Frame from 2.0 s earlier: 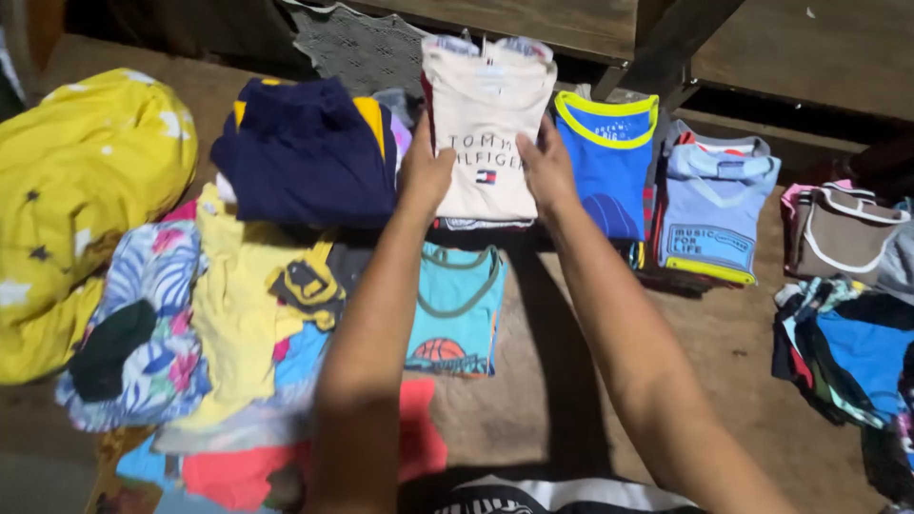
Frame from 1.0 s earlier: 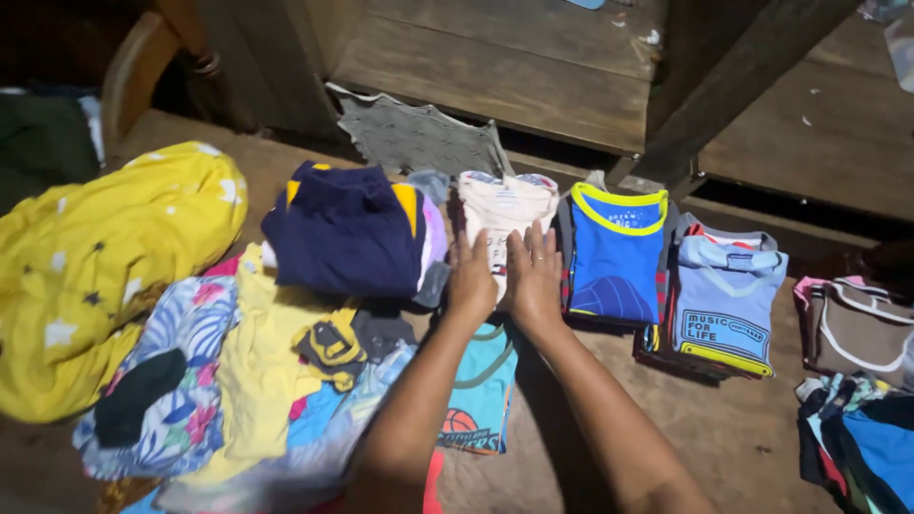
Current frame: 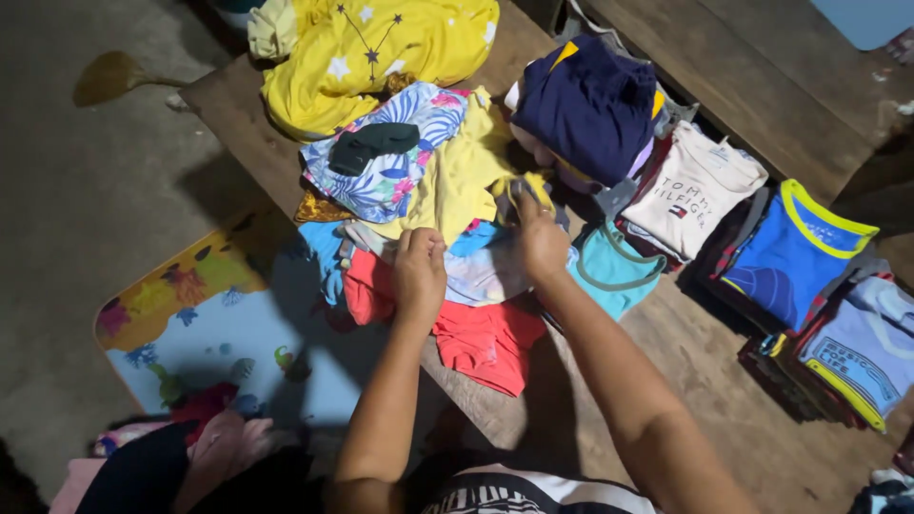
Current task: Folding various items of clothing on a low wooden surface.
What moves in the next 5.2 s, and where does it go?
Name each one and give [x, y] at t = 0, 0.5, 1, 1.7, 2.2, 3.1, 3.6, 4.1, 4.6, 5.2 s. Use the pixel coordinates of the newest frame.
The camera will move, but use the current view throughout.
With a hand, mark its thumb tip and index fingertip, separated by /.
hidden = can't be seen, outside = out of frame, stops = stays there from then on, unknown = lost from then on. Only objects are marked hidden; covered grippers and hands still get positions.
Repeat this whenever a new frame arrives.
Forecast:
dark grey patterned tank top with yellow trim: [526, 200] [634, 291] [776, 511] [727, 474] [690, 501] outside outside outside outside [741, 503]
left hand: [442, 245]/[438, 238] [591, 317]/[596, 281] [765, 441]/[778, 411] outside [662, 478]/[676, 470] [665, 509]/[687, 484] [672, 485]/[696, 492] [719, 506]/outside outside [646, 406]/[651, 397]
right hand: [522, 226]/[524, 189] [710, 320]/[714, 297] outside outside outside/[722, 510] outside/[694, 501] outside outside/[797, 509] outside/[748, 491] outside

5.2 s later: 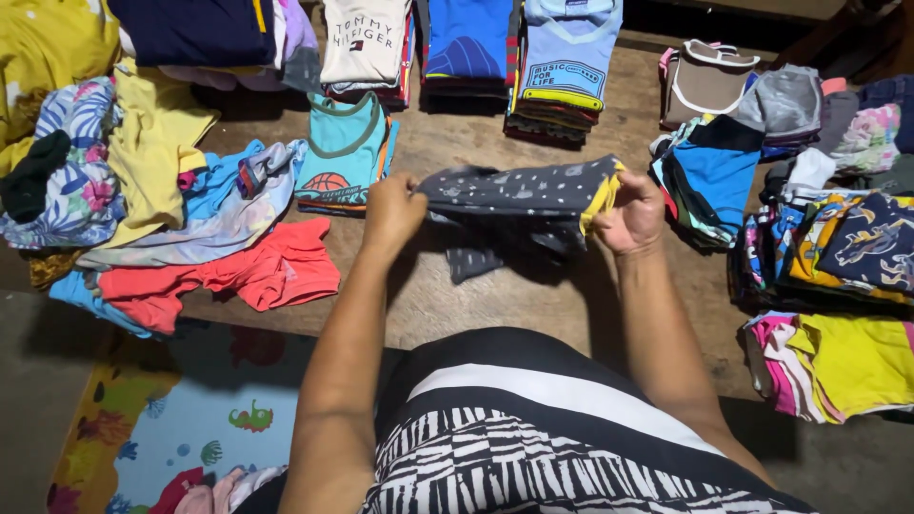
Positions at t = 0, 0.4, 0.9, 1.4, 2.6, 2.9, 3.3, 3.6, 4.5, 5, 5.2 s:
dark grey patterned tank top with yellow trim: [514, 207] [509, 162] [490, 189] [495, 183] [456, 243] [452, 241] [483, 251] [472, 254] [468, 251] [503, 223] [524, 226]
left hand: [424, 196]/[427, 186] [407, 136]/[402, 104] [412, 238]/[417, 230] [463, 224]/[464, 208] [387, 194]/[395, 201] [400, 226]/[390, 198] [382, 218]/[390, 218] [404, 228]/[412, 219] [425, 248]/[455, 172] [433, 244]/[454, 189] [478, 235]/[479, 191]
right hand: [626, 175]/[613, 168] [636, 155]/[652, 123] [592, 231]/[595, 214] [615, 208]/[623, 210] [576, 231]/[591, 225] [507, 226]/[513, 214] [619, 224]/[611, 212] [563, 226]/[568, 212] [519, 251]/[517, 237] [582, 219]/[585, 212] [586, 229]/[605, 161]

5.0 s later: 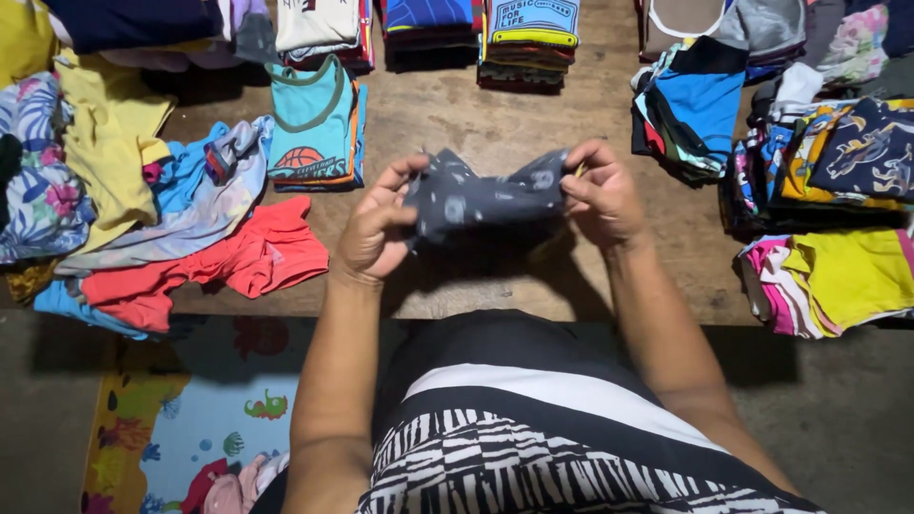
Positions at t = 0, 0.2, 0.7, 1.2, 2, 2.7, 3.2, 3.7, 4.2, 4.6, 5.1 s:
dark grey patterned tank top with yellow trim: [488, 197] [510, 198] [498, 187] [536, 204] [491, 158] [488, 186] [498, 210] [494, 211] [487, 208] [484, 200] [482, 201]
left hand: [416, 227]/[432, 166] [463, 213]/[460, 165] [393, 149]/[391, 124] [452, 182]/[446, 141] [392, 233]/[405, 221] [426, 240]/[430, 234] [420, 177]/[403, 163] [419, 177]/[397, 158] [468, 228]/[458, 225] [450, 198]/[442, 200] [424, 163]/[408, 166]
right hand: [571, 184]/[575, 176] [575, 196]/[590, 120] [592, 180]/[595, 137] [607, 164]/[605, 150] [566, 225]/[561, 209] [617, 200]/[625, 198] [575, 170]/[582, 144] [575, 152]/[573, 144] [527, 135]/[535, 138] [506, 143]/[514, 137] [479, 200]/[478, 171]

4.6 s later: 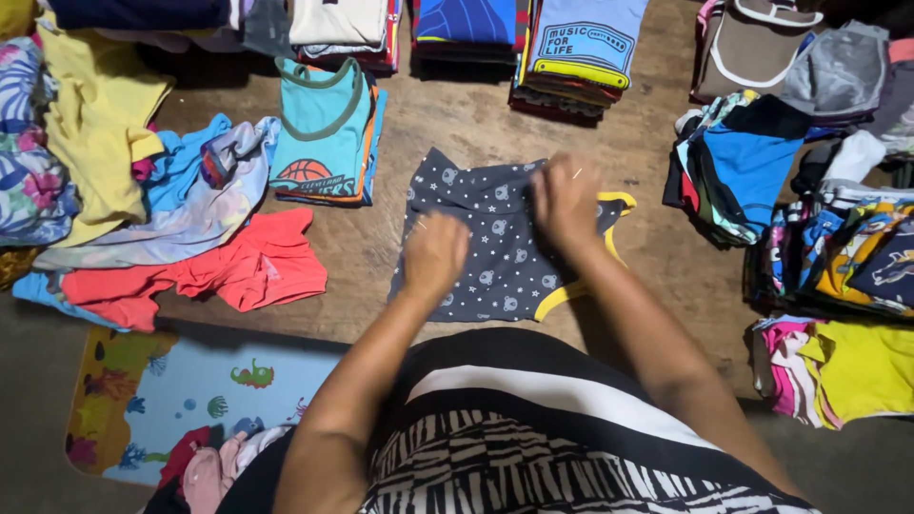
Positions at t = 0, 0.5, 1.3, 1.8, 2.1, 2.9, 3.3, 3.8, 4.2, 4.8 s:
dark grey patterned tank top with yellow trim: [503, 240] [500, 238] [491, 232] [509, 236] [505, 243] [496, 232] [489, 232] [491, 220] [504, 215] [504, 215]
left hand: [466, 231]/[458, 232] [441, 185]/[424, 186] [431, 190]/[398, 138] [472, 260]/[473, 244] [492, 272]/[492, 230] [496, 277]/[488, 229] [476, 275]/[457, 228] [474, 272]/[454, 227] [472, 239]/[448, 193] [463, 160]/[444, 119]
right hand: [535, 178]/[545, 174] [497, 234]/[500, 203] [534, 169]/[537, 157] [553, 147]/[569, 149] [489, 185]/[504, 169] [445, 121]/[456, 117] [432, 135]/[440, 118] [449, 161]/[442, 138] [548, 215]/[579, 173] [521, 221]/[529, 182]

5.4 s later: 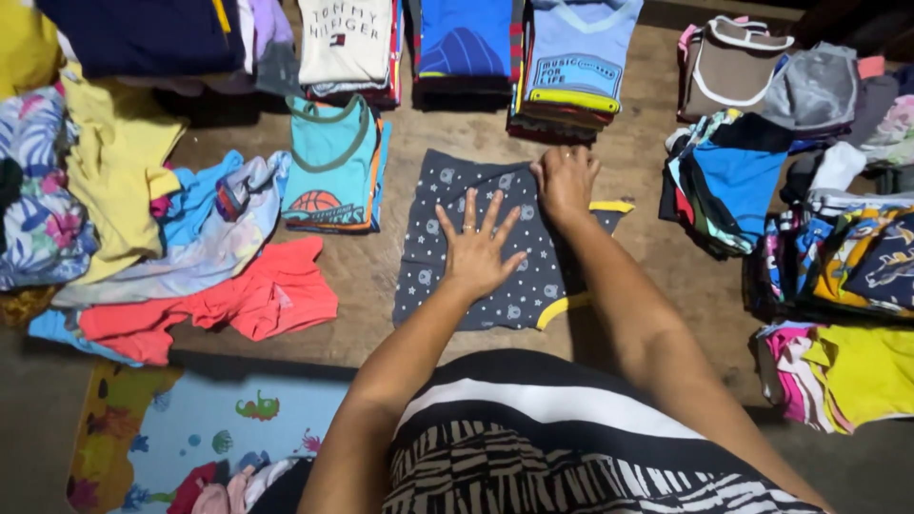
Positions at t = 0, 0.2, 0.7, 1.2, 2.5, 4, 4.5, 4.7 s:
left hand: [524, 256]/[517, 207] [523, 257]/[516, 209] [519, 258]/[511, 211] [518, 258]/[510, 213] [493, 344]/[496, 295] [414, 279]/[407, 262] [456, 293]/[454, 271] [444, 255]/[444, 237]
right hand: [532, 164]/[544, 162] [541, 193]/[544, 178] [619, 202]/[620, 200] [597, 207]/[607, 199] [501, 337]/[502, 282] [544, 281]/[564, 275] [539, 278]/[540, 272] [553, 229]/[557, 222]

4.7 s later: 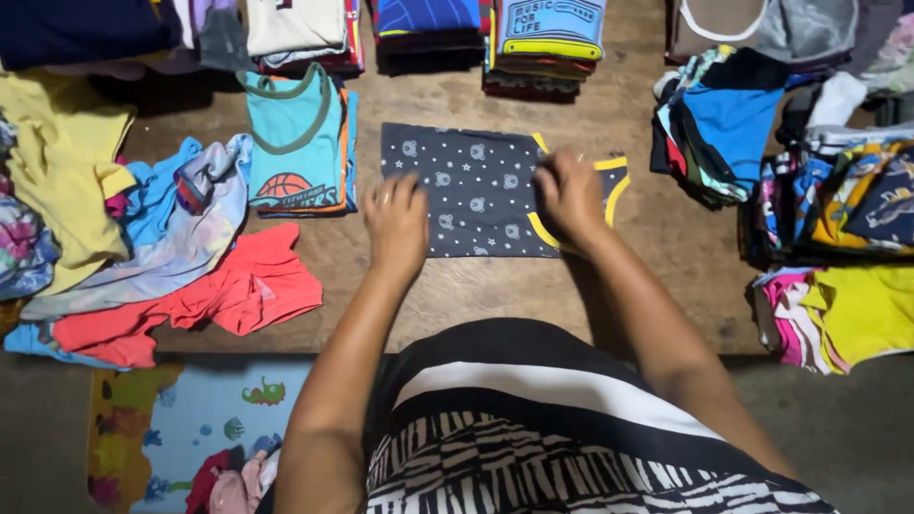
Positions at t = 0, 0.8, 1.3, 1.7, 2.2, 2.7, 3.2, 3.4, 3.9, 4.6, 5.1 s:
dark grey patterned tank top with yellow trim: [497, 193] [504, 225] [504, 205] [504, 194] [501, 189] [507, 191] [505, 183] [504, 182] [489, 205] [498, 212] [494, 213]
left hand: [425, 209]/[423, 189] [419, 242]/[422, 230] [422, 163]/[420, 150] [428, 230]/[425, 210] [406, 201]/[406, 192] [422, 227]/[430, 215] [449, 160]/[460, 138] [437, 131]/[448, 101] [411, 191]/[415, 183] [544, 244]/[545, 196] [551, 216]/[543, 197]
right hand: [537, 176]/[541, 168] [536, 244]/[540, 230] [575, 178]/[584, 177] [532, 233]/[543, 216] [531, 213]/[546, 199] [579, 245]/[592, 228] [536, 162]/[547, 140] [518, 144]/[527, 117] [532, 205]/[536, 194] [583, 209]/[576, 195] [622, 198]/[617, 189]

